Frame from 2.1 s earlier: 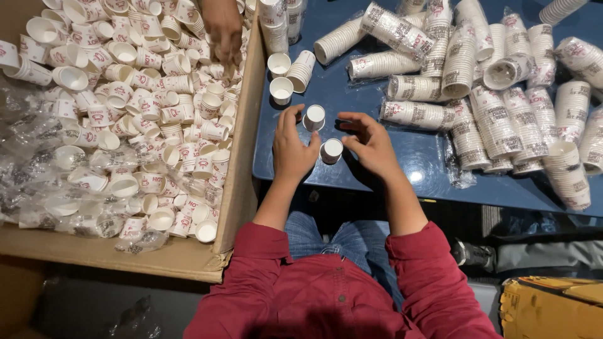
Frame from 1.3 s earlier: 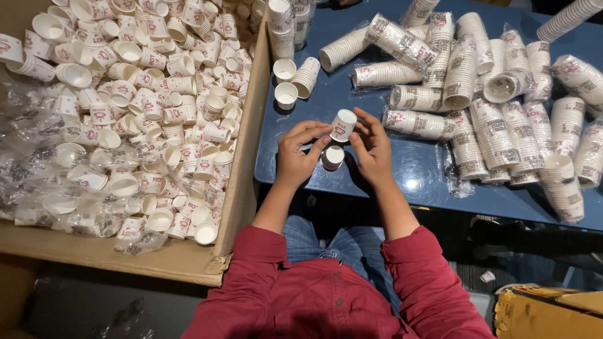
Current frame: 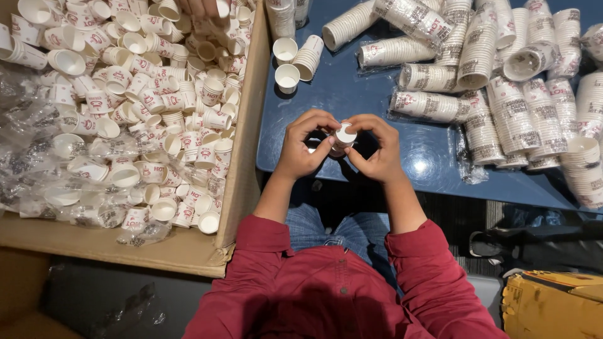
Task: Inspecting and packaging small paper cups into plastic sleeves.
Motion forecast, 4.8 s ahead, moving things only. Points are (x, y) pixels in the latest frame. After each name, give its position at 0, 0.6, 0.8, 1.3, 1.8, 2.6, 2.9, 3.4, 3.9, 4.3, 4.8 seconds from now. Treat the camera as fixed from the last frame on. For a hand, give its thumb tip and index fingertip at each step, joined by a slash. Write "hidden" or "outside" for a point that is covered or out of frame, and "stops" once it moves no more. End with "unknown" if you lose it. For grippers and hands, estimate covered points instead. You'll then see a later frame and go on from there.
small white paper cup: (287, 78) (287, 78) (287, 78) (287, 78) (287, 76) (353, 115) (357, 119) (354, 125) (354, 120) (351, 123) (348, 136)
left hand: (332, 138)/(336, 128) (336, 136)/(336, 133) (337, 140)/(332, 141) (323, 120)/(317, 111) (308, 104)/(303, 94) (346, 123)/(343, 106) (349, 124)/(344, 115) (351, 133)/(346, 116) (346, 126)/(346, 110) (344, 126)/(347, 110) (344, 135)/(341, 128)
right hand: (345, 147)/(351, 129) (344, 153)/(350, 137) (341, 155)/(347, 141) (363, 145)/(358, 119) (359, 130)/(350, 112) (363, 123)/(373, 106) (364, 125)/(373, 108) (347, 141)/(367, 112) (357, 132)/(368, 101) (357, 134)/(363, 109) (353, 143)/(356, 129)

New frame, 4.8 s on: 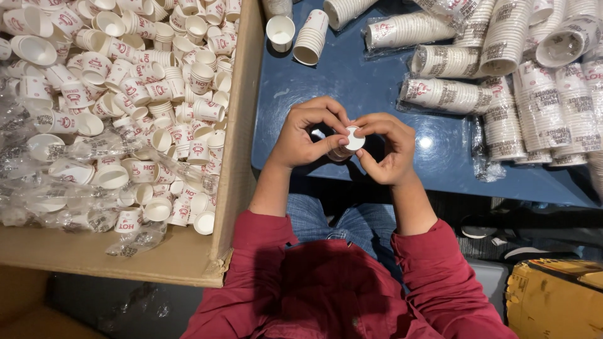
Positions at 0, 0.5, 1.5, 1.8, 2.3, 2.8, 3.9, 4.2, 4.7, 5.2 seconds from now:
small white paper cup: (280, 33) (280, 33) (280, 33) (280, 33) (280, 33) (280, 33) (280, 33) (289, 56) (354, 91) (359, 101)
left hand: (348, 142)/(344, 134) (348, 149)/(342, 140) (354, 145)/(351, 124) (354, 151)/(354, 107) (353, 153)/(359, 112) (349, 157)/(359, 117) (297, 77)/(292, 54) (289, 72)/(285, 62) (341, 100)/(341, 84) (350, 116)/(343, 109)
right hand: (357, 148)/(360, 133) (355, 153)/(357, 140) (348, 149)/(358, 134) (353, 142)/(360, 127) (356, 144)/(359, 131) (353, 150)/(362, 143) (391, 76)/(362, 84) (389, 82)/(369, 84) (358, 104)/(371, 75) (362, 112)/(378, 87)

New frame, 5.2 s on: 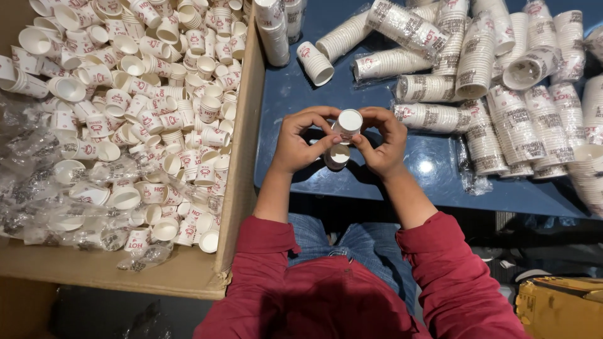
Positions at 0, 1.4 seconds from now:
small white paper cup: (347, 125) (341, 139)
right hand: (351, 135)/(364, 113) (346, 155)/(354, 129)

